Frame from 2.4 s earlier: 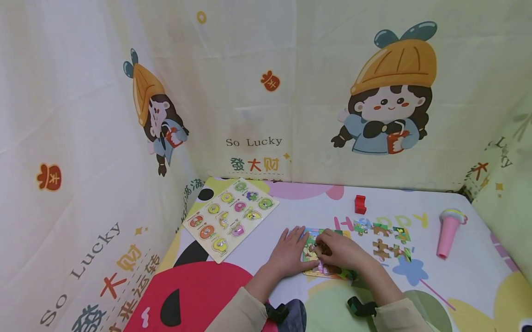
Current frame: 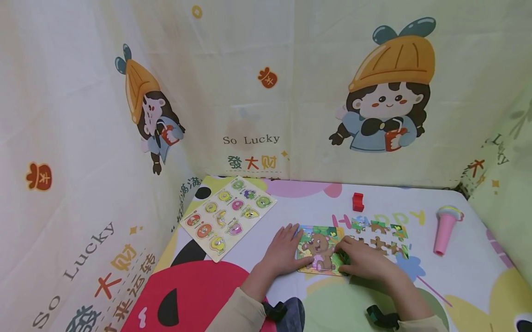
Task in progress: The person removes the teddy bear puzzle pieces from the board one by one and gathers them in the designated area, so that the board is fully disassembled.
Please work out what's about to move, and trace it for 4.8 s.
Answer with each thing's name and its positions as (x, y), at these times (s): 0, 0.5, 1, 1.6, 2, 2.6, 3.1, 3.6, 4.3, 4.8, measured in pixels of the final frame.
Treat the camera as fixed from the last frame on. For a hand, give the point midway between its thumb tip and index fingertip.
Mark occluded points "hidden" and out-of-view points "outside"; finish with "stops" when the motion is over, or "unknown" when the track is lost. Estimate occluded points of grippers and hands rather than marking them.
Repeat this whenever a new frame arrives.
green leafy corner puzzle piece: (339, 263) (339, 262) (338, 262) (338, 261) (338, 262) (360, 253) (391, 264) (404, 273) stops
right hand: (337, 266) (337, 266) (337, 264) (338, 263) (340, 263) (362, 258) (398, 271) (411, 284) (393, 270) (350, 253)

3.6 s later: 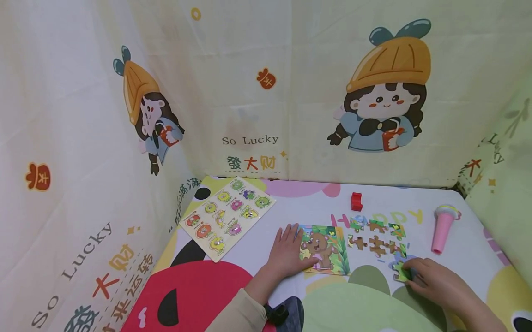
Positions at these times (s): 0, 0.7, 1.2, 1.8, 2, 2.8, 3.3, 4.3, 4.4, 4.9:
brown and pink bear belly puzzle piece: (323, 262) (323, 262) (323, 262) (319, 261) (319, 262) (318, 262) (321, 261) (378, 267) stops
right hand: (409, 282) (391, 268) (349, 252) (322, 261) (321, 263) (319, 263) (324, 258) (382, 264) (383, 265) (379, 264)

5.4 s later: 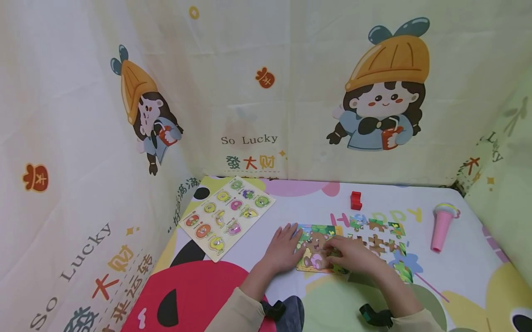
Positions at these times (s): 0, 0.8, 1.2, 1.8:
right hand: (327, 259) (307, 259) (308, 257) (309, 255)

